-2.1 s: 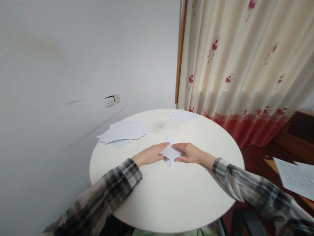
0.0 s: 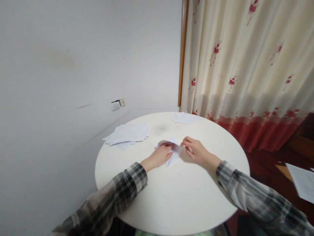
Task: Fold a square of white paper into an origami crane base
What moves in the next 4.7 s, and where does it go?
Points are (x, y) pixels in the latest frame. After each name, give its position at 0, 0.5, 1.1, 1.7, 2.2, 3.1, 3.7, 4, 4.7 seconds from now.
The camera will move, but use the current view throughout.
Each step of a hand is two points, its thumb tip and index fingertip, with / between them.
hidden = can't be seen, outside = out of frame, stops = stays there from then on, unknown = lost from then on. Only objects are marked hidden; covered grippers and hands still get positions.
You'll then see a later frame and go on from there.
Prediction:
left hand: (172, 153)/(175, 146) (173, 154)/(174, 145) (174, 159)/(177, 150) (174, 159)/(177, 150) (178, 162)/(178, 151) (179, 159)/(180, 157) (178, 159)/(179, 153) (179, 160)/(180, 154) (179, 160)/(177, 154)
right hand: (188, 150)/(180, 148) (186, 152)/(178, 151) (182, 153)/(178, 152) (182, 154)/(179, 154) (181, 152)/(181, 151) (181, 154)/(180, 152) (180, 155)/(179, 153) stops

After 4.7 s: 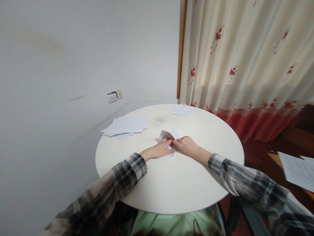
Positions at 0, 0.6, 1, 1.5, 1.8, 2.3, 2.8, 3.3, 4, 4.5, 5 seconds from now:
left hand: (175, 151)/(174, 145) (176, 150)/(175, 137) (176, 150)/(174, 137) (176, 150)/(176, 141) stops
right hand: (175, 146)/(175, 144) (181, 142)/(180, 142) (182, 142)/(179, 140) (177, 145)/(176, 142) (176, 146)/(175, 143) (177, 143)/(176, 142) (181, 144)/(177, 139) (184, 154)/(177, 150) (181, 156)/(175, 153) (181, 156)/(175, 153) (181, 158)/(173, 154)

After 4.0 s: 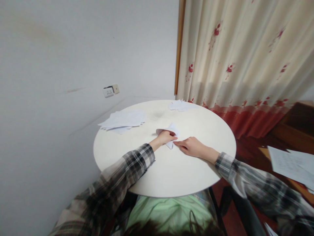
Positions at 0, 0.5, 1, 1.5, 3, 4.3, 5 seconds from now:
left hand: (177, 139)/(175, 138) (177, 139)/(174, 136) (176, 139)/(176, 136) (176, 138)/(175, 137) (179, 143)/(178, 141) (179, 146)/(178, 141) (179, 146)/(176, 132)
right hand: (181, 147)/(175, 144) (181, 147)/(175, 144) (181, 149)/(173, 145) (180, 139)/(179, 135) (177, 138)/(178, 136) stops

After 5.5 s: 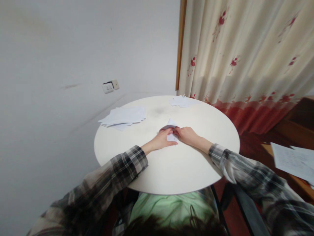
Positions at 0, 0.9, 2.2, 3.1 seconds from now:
left hand: (178, 144)/(176, 131) (178, 143)/(175, 131) (177, 138)/(175, 129) (177, 140)/(175, 130)

